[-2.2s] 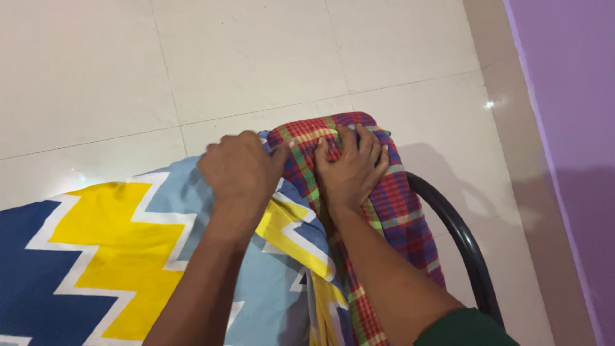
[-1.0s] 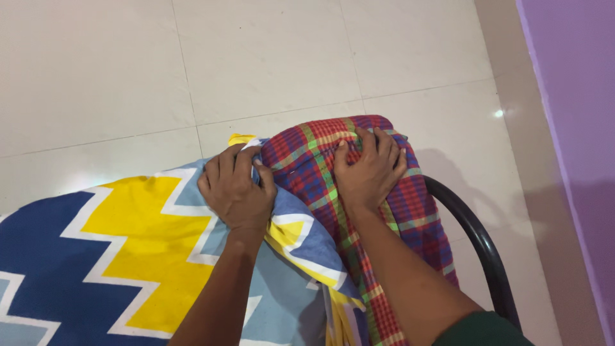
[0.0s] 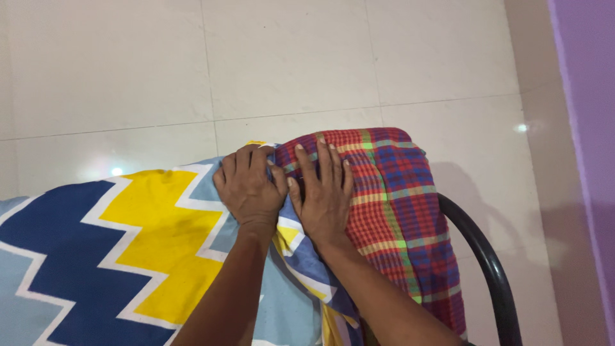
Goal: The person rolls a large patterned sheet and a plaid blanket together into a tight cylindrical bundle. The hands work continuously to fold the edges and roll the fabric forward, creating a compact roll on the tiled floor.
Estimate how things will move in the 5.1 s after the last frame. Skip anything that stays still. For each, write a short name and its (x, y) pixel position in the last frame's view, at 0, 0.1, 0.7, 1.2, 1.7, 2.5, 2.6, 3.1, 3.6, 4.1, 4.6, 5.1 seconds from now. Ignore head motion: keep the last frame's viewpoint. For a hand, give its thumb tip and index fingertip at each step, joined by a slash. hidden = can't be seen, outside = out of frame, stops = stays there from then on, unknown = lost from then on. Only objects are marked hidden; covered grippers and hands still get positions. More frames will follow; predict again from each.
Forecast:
blue and yellow zigzag sheet: (165, 255) (163, 255) (158, 258) (138, 268) (132, 269) (127, 262) (125, 259) (128, 259) (101, 268) (138, 272) (122, 264) (107, 266)
left hand: (272, 164)/(269, 151) (272, 164)/(269, 151) (269, 162)/(265, 151) (270, 156)/(248, 139) (266, 162)/(253, 163) (203, 186)/(192, 157) (213, 177)/(211, 154) (238, 159)/(223, 167) (163, 180)/(157, 201) (209, 168)/(205, 184) (218, 168)/(210, 181) (217, 168)/(209, 179)
right hand: (288, 177)/(300, 146) (289, 176)/(301, 147) (295, 172)/(305, 145) (285, 165)/(299, 145) (282, 168)/(302, 147) (287, 163)/(308, 144) (288, 162)/(309, 143) (291, 165)/(309, 147) (298, 163)/(318, 147) (335, 153)/(354, 137) (237, 192)/(266, 151) (251, 182)/(268, 150)

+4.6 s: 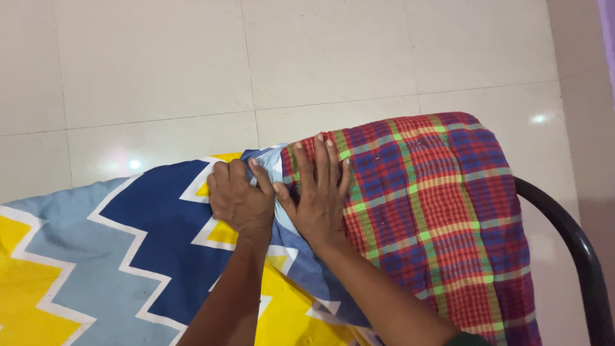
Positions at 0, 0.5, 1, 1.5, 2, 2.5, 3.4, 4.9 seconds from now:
blue and yellow zigzag sheet: (173, 252) (161, 253) (159, 252) (167, 251) (182, 262) (188, 255) (171, 255) (157, 252)
left hand: (254, 161)/(246, 173) (254, 160)/(246, 172) (259, 159)/(250, 171) (266, 156)/(257, 169) (270, 158)/(261, 169) (263, 159)/(255, 158) (268, 169)/(258, 176) (210, 192)/(200, 165)
right hand: (274, 182)/(300, 142) (286, 173)/(301, 142) (284, 172)/(304, 142) (288, 169)/(312, 139) (300, 168)/(319, 141) (298, 167)/(316, 140) (301, 162)/(313, 137) (310, 162)/(324, 139)

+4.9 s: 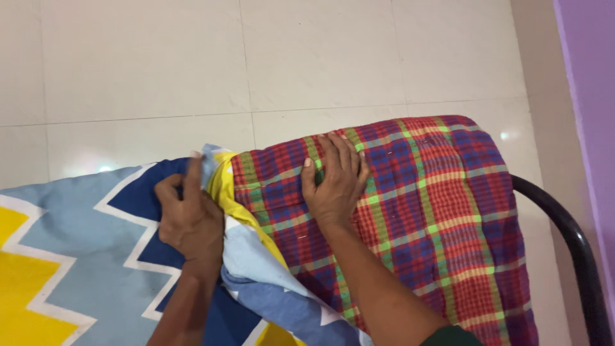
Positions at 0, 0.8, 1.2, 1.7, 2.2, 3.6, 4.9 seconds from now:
blue and yellow zigzag sheet: (144, 255) (104, 269) (97, 274) (98, 267) (94, 270) (53, 278) (85, 277)
left hand: (203, 189)/(194, 159) (231, 181)/(200, 165) (238, 179)/(202, 166) (188, 190)/(175, 200) (204, 186)/(186, 163) (205, 173)/(186, 163) (226, 166)/(214, 177)
right hand: (310, 159)/(322, 136) (233, 187)/(263, 152) (244, 176)/(264, 152) (245, 177)/(261, 149) (244, 177)/(262, 148) (249, 169)/(266, 142) (265, 167)/(273, 138)

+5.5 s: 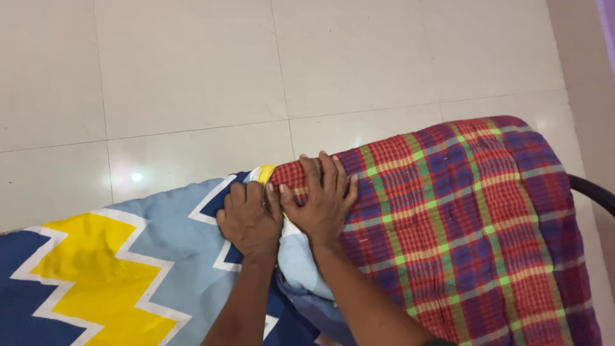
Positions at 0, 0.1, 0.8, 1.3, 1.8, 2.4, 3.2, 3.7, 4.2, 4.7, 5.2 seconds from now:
blue and yellow zigzag sheet: (163, 269) (162, 269) (149, 267) (147, 270) (143, 276) (100, 299) (112, 298) (94, 305) (101, 290) (108, 299) (128, 292)
left hand: (271, 184)/(260, 195) (269, 185)/(260, 195) (217, 200)/(219, 216) (237, 183)/(228, 177) (234, 193)/(225, 186) (231, 194)/(219, 187) (238, 194)/(225, 187) (238, 196)/(225, 198) (251, 185)/(235, 195) (257, 185)/(242, 195) (263, 180)/(250, 191)
right hand: (283, 184)/(305, 157) (283, 184)/(305, 156) (281, 185)/(301, 155) (281, 182)/(302, 152) (284, 180)/(303, 152) (260, 200)/(279, 163) (258, 199)/(276, 171) (257, 198)/(275, 168) (262, 190)/(280, 163) (267, 191)/(284, 162) (273, 186)/(291, 160)

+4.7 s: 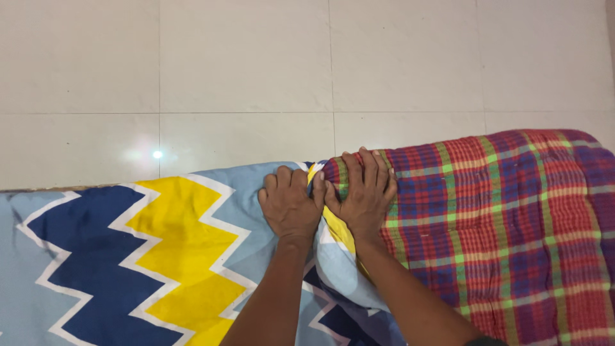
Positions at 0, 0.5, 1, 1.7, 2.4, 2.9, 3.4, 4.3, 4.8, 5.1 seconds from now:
blue and yellow zigzag sheet: (181, 261) (198, 258) (204, 257) (193, 256) (199, 253) (201, 247) (189, 248) (171, 256) (176, 257) (174, 260)
left hand: (320, 174)/(303, 182) (325, 169)/(310, 179) (323, 167)/(310, 177) (324, 169)/(313, 178) (311, 171)/(313, 154) (322, 157)/(305, 168) (268, 169)/(258, 185) (278, 171)/(270, 183) (285, 174)/(275, 184) (284, 176)/(272, 184)
right hand: (328, 181)/(348, 155) (334, 177)/(354, 154) (335, 178)/(355, 155) (333, 173)/(357, 151) (333, 172)/(355, 149) (336, 170)/(357, 146) (335, 170)/(355, 147) (302, 183)/(329, 151) (309, 179)/(332, 152) (307, 182)/(330, 155)

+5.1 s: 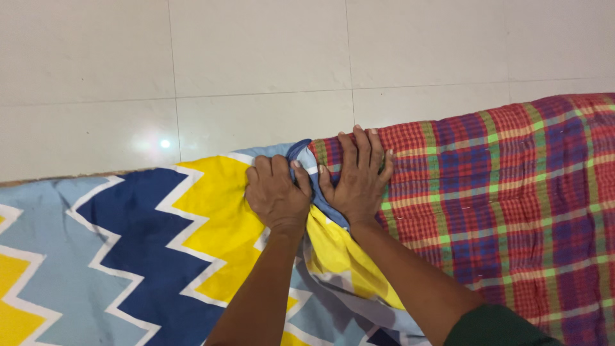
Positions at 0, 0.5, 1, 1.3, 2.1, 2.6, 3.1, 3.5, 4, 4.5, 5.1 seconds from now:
blue and yellow zigzag sheet: (187, 255) (177, 251) (207, 241) (237, 237) (261, 242) (267, 244) (285, 224) (294, 249) (279, 266) (292, 254) (299, 242)
left hand: (297, 159)/(285, 169) (301, 161)/(286, 167) (327, 156)/(313, 159) (347, 153)/(333, 157) (356, 157)/(342, 159) (358, 154)/(347, 157) (357, 172)/(364, 151) (378, 189)/(361, 174) (376, 186)/(348, 184) (363, 184)/(346, 184) (364, 178)/(353, 172)
right hand: (321, 165)/(345, 135) (321, 160)/(342, 129) (346, 153)/(367, 122) (364, 150)/(386, 120) (373, 154)/(395, 126) (374, 153)/(395, 125) (372, 166)/(393, 142) (373, 184)/(389, 163) (371, 183)/(385, 164) (374, 189)/(386, 170) (375, 187)/(378, 167)

